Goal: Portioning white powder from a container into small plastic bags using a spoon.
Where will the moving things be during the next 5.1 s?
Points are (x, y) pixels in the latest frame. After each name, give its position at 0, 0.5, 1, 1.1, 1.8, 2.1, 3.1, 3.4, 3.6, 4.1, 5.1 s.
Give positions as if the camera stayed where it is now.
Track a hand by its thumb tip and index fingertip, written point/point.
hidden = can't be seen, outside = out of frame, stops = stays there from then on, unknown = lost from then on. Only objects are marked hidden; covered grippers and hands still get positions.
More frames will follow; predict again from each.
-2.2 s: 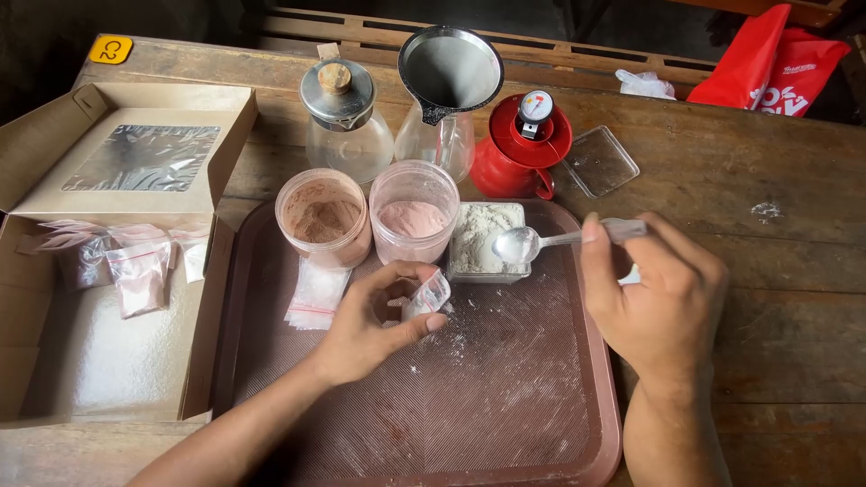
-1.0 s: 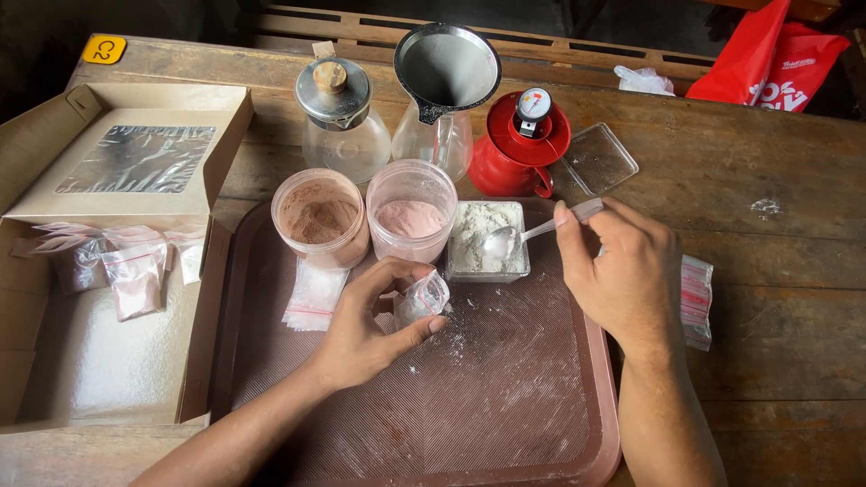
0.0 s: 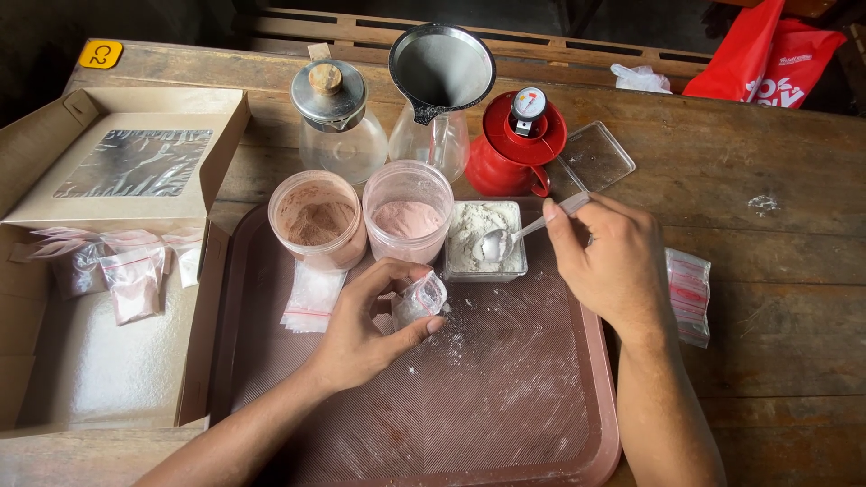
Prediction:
metal spoon: (532, 227) (554, 215) (555, 238) (548, 242) (515, 261) (500, 276) (485, 286) (478, 293) (478, 294) (540, 268) (521, 241)
right hand: (550, 207)/(565, 240) (582, 189)/(587, 230) (602, 206)/(604, 251) (589, 212)/(594, 260) (542, 236)/(557, 280) (526, 253)/(533, 287) (505, 274)/(524, 305) (498, 287)/(518, 316) (498, 293)/(511, 314) (575, 250)/(585, 290) (535, 223)/(560, 261)

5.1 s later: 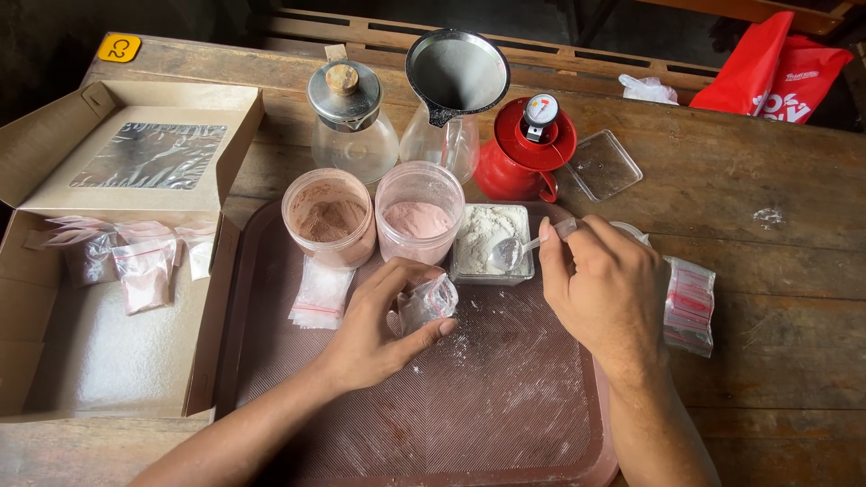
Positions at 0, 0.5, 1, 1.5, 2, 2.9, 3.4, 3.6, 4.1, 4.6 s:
metal spoon: (530, 245) (526, 242) (566, 226) (548, 227) (572, 231) (534, 272) (526, 281) (509, 294) (503, 294) (500, 297)
right hand: (545, 227)/(569, 266) (539, 224)/(561, 258) (594, 204)/(622, 250) (571, 206)/(602, 248) (623, 200)/(622, 249) (568, 251)/(584, 292) (554, 264)/(573, 299) (532, 284)/(557, 312) (530, 283)/(554, 320) (524, 286)/(545, 320)

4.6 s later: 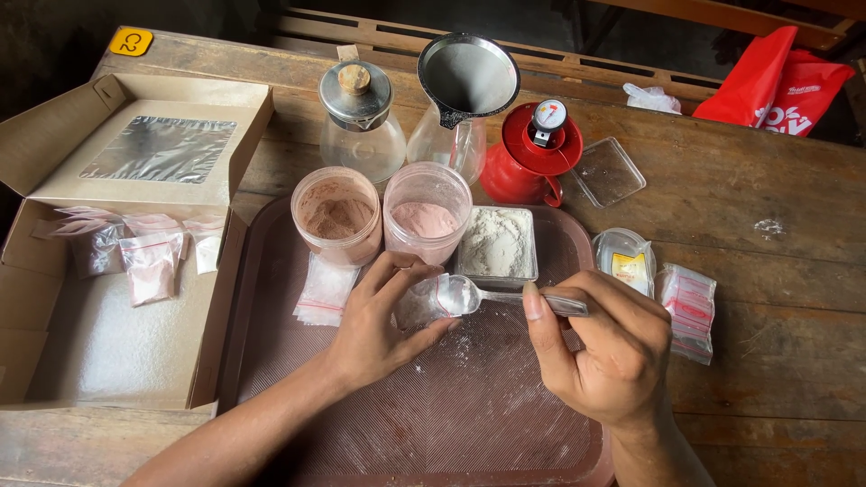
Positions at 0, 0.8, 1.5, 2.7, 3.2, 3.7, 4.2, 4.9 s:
metal spoon: (507, 298) (554, 244) (534, 246) (528, 245) (537, 242) (551, 236) (581, 238) (531, 261)
right hand: (532, 287)/(552, 321) (573, 229)/(589, 256) (545, 234)/(570, 272) (539, 233)/(563, 268) (551, 225)/(572, 261) (571, 221)/(587, 251) (630, 213)/(623, 257) (562, 239)/(568, 283)

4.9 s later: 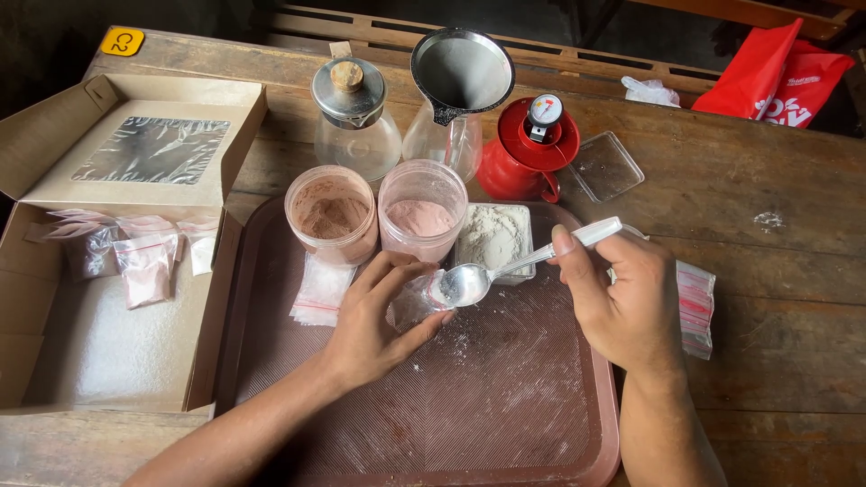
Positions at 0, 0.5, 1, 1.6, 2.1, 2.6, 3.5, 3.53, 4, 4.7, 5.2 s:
metal spoon: (528, 258) (506, 284) (489, 296) (578, 242) (544, 240) (539, 242) (538, 241) (542, 238) (571, 228) (538, 260) (518, 269)
left hand: (450, 313)/(435, 266) (450, 316)/(435, 266) (447, 311)/(429, 266) (447, 311)/(426, 266) (430, 311)/(442, 275) (450, 314)/(435, 269) stops
right hand: (559, 236)/(565, 280) (532, 271)/(547, 302) (509, 292)/(523, 317) (624, 228)/(630, 263) (568, 228)/(584, 268) (558, 230)/(579, 274) (558, 230)/(575, 264) (562, 228)/(579, 262) (603, 209)/(648, 269) (569, 233)/(576, 279) (547, 250)/(564, 290)

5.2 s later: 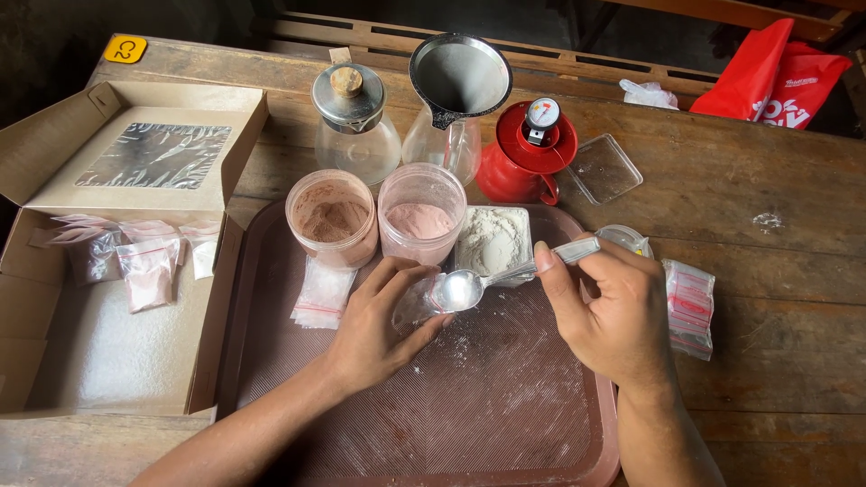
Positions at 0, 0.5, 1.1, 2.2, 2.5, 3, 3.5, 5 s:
metal spoon: (516, 271) (497, 284) (496, 284) (557, 241) (545, 243) (528, 249) (514, 251) (581, 229)
right hand: (545, 252)/(561, 291) (523, 275)/(543, 313) (522, 280)/(533, 304) (580, 224)/(606, 270) (566, 227)/(588, 266) (544, 237)/(562, 270) (522, 241)/(540, 269) (615, 212)/(613, 237)

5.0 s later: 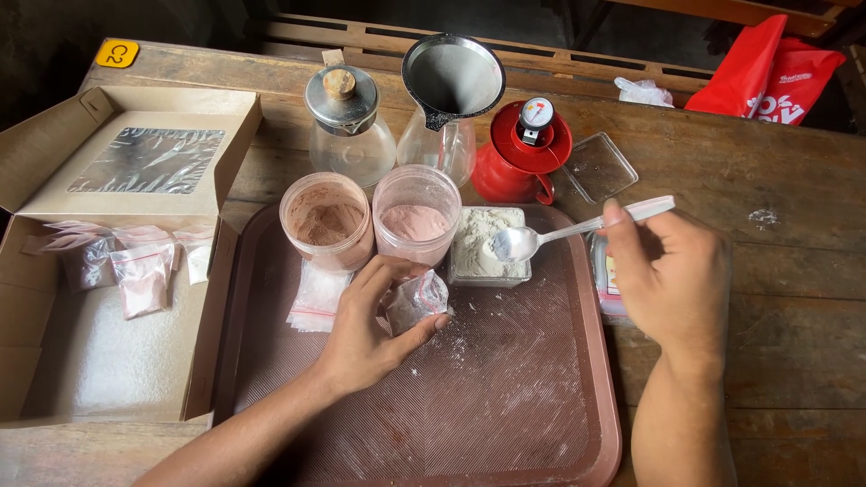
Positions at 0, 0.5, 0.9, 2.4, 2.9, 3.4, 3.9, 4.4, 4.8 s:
metal spoon: (576, 229) (533, 263) (515, 275) (509, 282) (535, 240) (521, 243) (517, 246) (539, 237) (573, 230)
right hand: (610, 211)/(609, 236) (567, 245)/(577, 289) (546, 256)/(583, 309) (545, 272)/(560, 312) (558, 224)/(568, 250) (534, 231)/(559, 268) (526, 235)/(548, 260) (557, 223)/(574, 255) (611, 212)/(611, 244)

